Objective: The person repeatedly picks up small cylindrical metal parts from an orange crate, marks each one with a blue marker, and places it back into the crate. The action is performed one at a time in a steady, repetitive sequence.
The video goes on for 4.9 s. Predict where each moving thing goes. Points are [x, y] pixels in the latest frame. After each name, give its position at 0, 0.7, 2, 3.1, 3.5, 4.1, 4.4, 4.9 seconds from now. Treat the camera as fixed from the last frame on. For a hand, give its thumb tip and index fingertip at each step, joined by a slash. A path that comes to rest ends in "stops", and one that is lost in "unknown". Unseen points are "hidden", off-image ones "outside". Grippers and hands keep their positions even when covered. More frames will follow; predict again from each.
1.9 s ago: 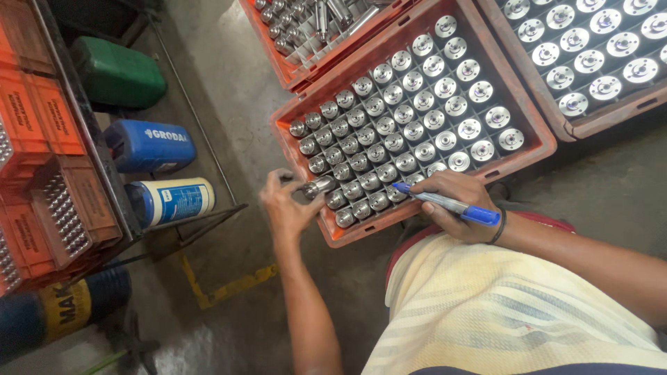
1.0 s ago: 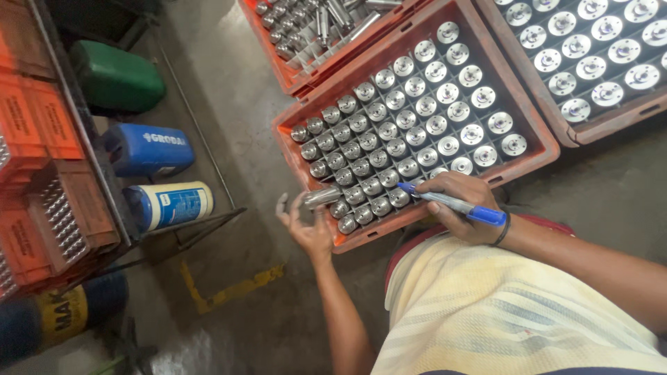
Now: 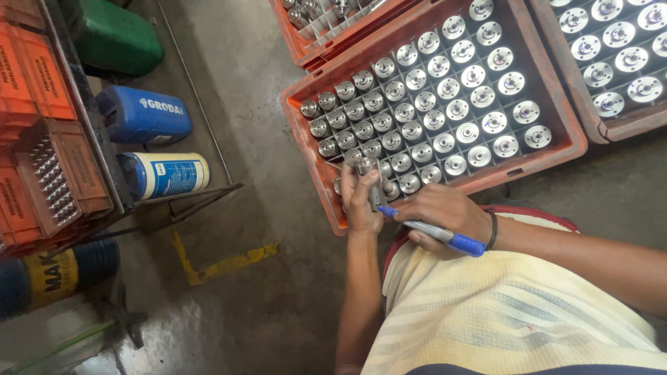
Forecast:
blue and grey marker: [432, 231] [451, 202] [453, 199] [451, 223] [469, 202] [463, 218] [461, 223] [476, 208]
steel cylindrical part: [371, 182] hidden hidden [335, 168] stops
steel cylindrical part: hidden hidden hidden [391, 171] [365, 156] hidden hidden hidden
steel cylindrical part: hidden hidden hidden hidden hidden [370, 145] [400, 163] [389, 150]
left hand: [369, 171]/[365, 158] [360, 166]/[337, 153] [354, 158]/[340, 147] [389, 155]/[386, 146] [373, 154]/[357, 143] [356, 141]/[370, 127] [384, 143]/[404, 144] [395, 143]/[392, 137]
right hand: [413, 225]/[405, 211] [427, 203]/[418, 187] [429, 198]/[420, 182] [432, 213]/[423, 199] [444, 199]/[438, 182] [443, 212]/[435, 194] [442, 211]/[434, 196] [450, 203]/[444, 185]

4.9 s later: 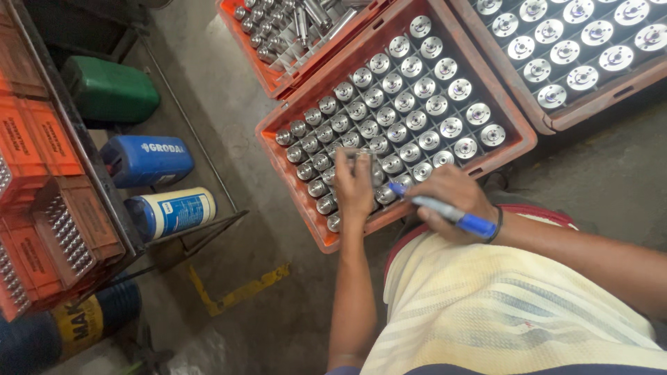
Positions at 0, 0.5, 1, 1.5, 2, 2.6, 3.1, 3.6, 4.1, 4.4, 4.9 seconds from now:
blue and grey marker: [443, 209] [462, 195] [438, 221] [453, 209] [470, 191] [465, 204] [480, 194] [486, 188] [475, 199] [486, 185] [506, 164]
steel cylindrical part: hidden [369, 151] [387, 166] [383, 164] hidden hidden hidden hidden hidden hidden hidden
steel cylindrical part: hidden hidden hidden hidden [383, 138] [397, 160] [388, 141] hidden hidden hidden hidden
steel cylindrical part: hidden hidden hidden hidden hidden hidden hidden [398, 129] [409, 136] [414, 146] [411, 125]
left hand: [366, 157]/[365, 152] [381, 148]/[363, 138] [376, 151]/[386, 143] [383, 145]/[386, 145] [406, 137]/[381, 128] [380, 142]/[402, 139] [399, 137]/[386, 133] [422, 127]/[399, 122] [397, 121]/[413, 114] [401, 127]/[413, 122] [423, 123]/[405, 118]
right hand: [419, 208]/[410, 192] [437, 193]/[429, 176] [422, 211]/[413, 199] [432, 205]/[424, 190] [450, 187]/[442, 171] [441, 202]/[434, 184] [455, 193]/[448, 177] [461, 184]/[456, 169] [458, 192]/[449, 177] [460, 186]/[454, 171] [480, 165]/[473, 148]

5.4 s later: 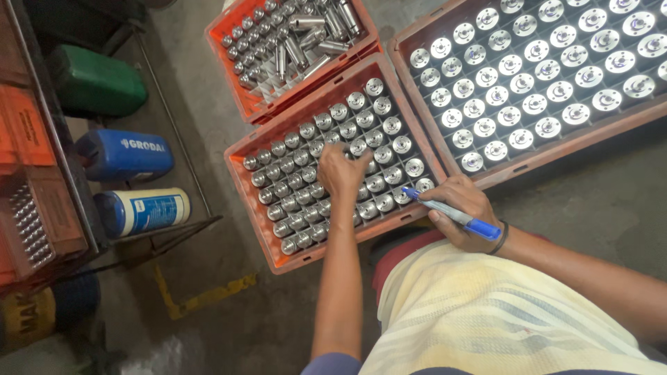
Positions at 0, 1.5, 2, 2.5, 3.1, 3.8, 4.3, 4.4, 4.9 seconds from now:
blue and grey marker: [451, 213] [421, 195] [413, 205] [414, 207] [424, 187] [409, 187] [407, 200] [410, 194] [416, 185]
steel cylindrical part: [348, 130] [348, 130] [334, 144] [365, 166] [356, 149] [347, 130] stops
steel cylindrical part: [339, 111] [339, 111] [339, 111] [339, 111] [335, 113] [361, 161] [357, 158] [347, 148] [336, 112]
left hand: [368, 154]/[345, 146] [365, 151]/[350, 140] [322, 135]/[331, 124] [367, 149]/[365, 141] [350, 124]/[333, 113] [343, 140]/[358, 131] [349, 140]/[361, 132] [345, 128]/[351, 132] [328, 127]/[311, 124]
right hand: [432, 210]/[426, 197] [404, 191]/[400, 176] [397, 199]/[387, 183] [399, 198]/[390, 187] [404, 187]/[396, 171] [388, 191]/[380, 177] [391, 198]/[382, 184] [392, 193]/[385, 179] [398, 184]/[392, 168]

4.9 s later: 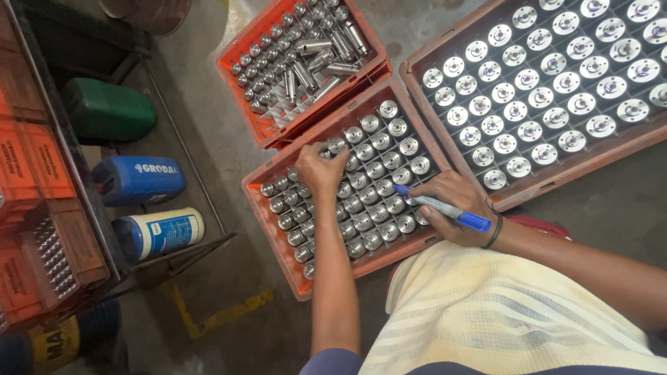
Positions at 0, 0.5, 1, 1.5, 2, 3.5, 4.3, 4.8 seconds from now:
blue and grey marker: [443, 207] [421, 224] [423, 226] [431, 212] [415, 220] [412, 239] [414, 228] [423, 219]
steel cylindrical part: [335, 147] [372, 185] [366, 185] [338, 145] stops
steel cylindrical part: [323, 155] [323, 155] [323, 155] [323, 155] [363, 186] [323, 155] stops
steel cylindrical part: [334, 172] [334, 172] [334, 172] [334, 172] [334, 172] [333, 189] [346, 192] [340, 182]
left hand: [344, 149]/[328, 146] [354, 166]/[373, 163] [356, 167]/[364, 157] [336, 157]/[312, 151] [350, 172]/[367, 165] [311, 178]/[327, 164] [345, 179]/[347, 173] [360, 168]/[340, 163]
right hand: [424, 207]/[416, 192] [404, 225]/[393, 214] [408, 223]/[398, 211] [412, 215]/[404, 200] [397, 221]/[387, 211] [397, 236]/[385, 224] [396, 228]/[387, 217] [406, 221]/[397, 207]

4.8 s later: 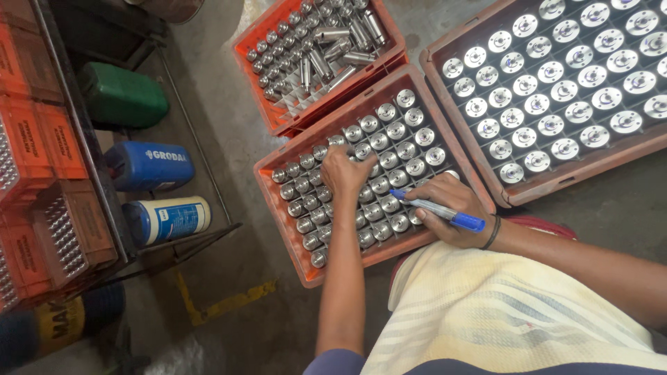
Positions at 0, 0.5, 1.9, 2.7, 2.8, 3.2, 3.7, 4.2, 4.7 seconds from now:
blue and grey marker: [438, 209] [434, 210] [430, 227] [437, 216] [443, 207] [442, 208] [417, 232] [419, 232] [428, 213]
steel cylindrical part: [361, 152] [382, 182] [363, 151] stops
steel cylindrical part: hidden hidden [350, 175] [370, 185] [367, 175] [372, 168] stops
steel cylindrical part: hidden hidden hidden hidden hidden [353, 179] [368, 193] [361, 197] [356, 183]
left hand: [373, 159]/[353, 153] [364, 163]/[382, 159] [337, 167]/[352, 157] [374, 167]/[374, 165] [376, 174]/[358, 166] [362, 185]/[342, 176] [351, 181]/[368, 176] [361, 180]/[367, 175] [345, 187]/[334, 179]
right hand: [419, 211]/[411, 196] [415, 215]/[405, 203] [415, 224]/[403, 209] [418, 216]/[409, 203] [422, 210]/[414, 195] [423, 208]/[414, 194] [401, 233]/[389, 219] [404, 229]/[394, 218] [409, 215]/[399, 200]

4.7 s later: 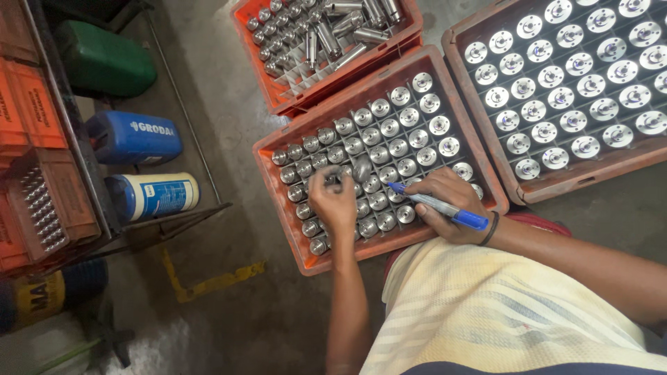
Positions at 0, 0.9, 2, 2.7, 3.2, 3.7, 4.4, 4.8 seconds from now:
blue and grey marker: [439, 205] [416, 228] [426, 202] [413, 220] [418, 200] [418, 187] [405, 200] [411, 190]
steel cylindrical part: [339, 177] [365, 182] hidden hidden hidden hidden hidden hidden
steel cylindrical part: [336, 154] [336, 154] [327, 157] [362, 180] [332, 153] hidden hidden hidden
steel cylindrical part: [326, 135] [326, 135] [326, 135] [326, 135] [326, 135] [326, 133] [357, 161] [357, 163]
left hand: [350, 172]/[338, 164] [349, 169]/[363, 154] [336, 159]/[317, 148] [365, 165]/[359, 159] [338, 156]/[326, 142] [339, 134]/[318, 129] [335, 145]/[354, 144] [349, 146]/[355, 136]
right hand: [418, 206]/[410, 190] [402, 222]/[389, 210] [406, 203]/[396, 189] [399, 217]/[387, 206] [399, 201]/[390, 187] [400, 189]/[393, 177] [390, 198]/[380, 185] [391, 195]/[382, 184]

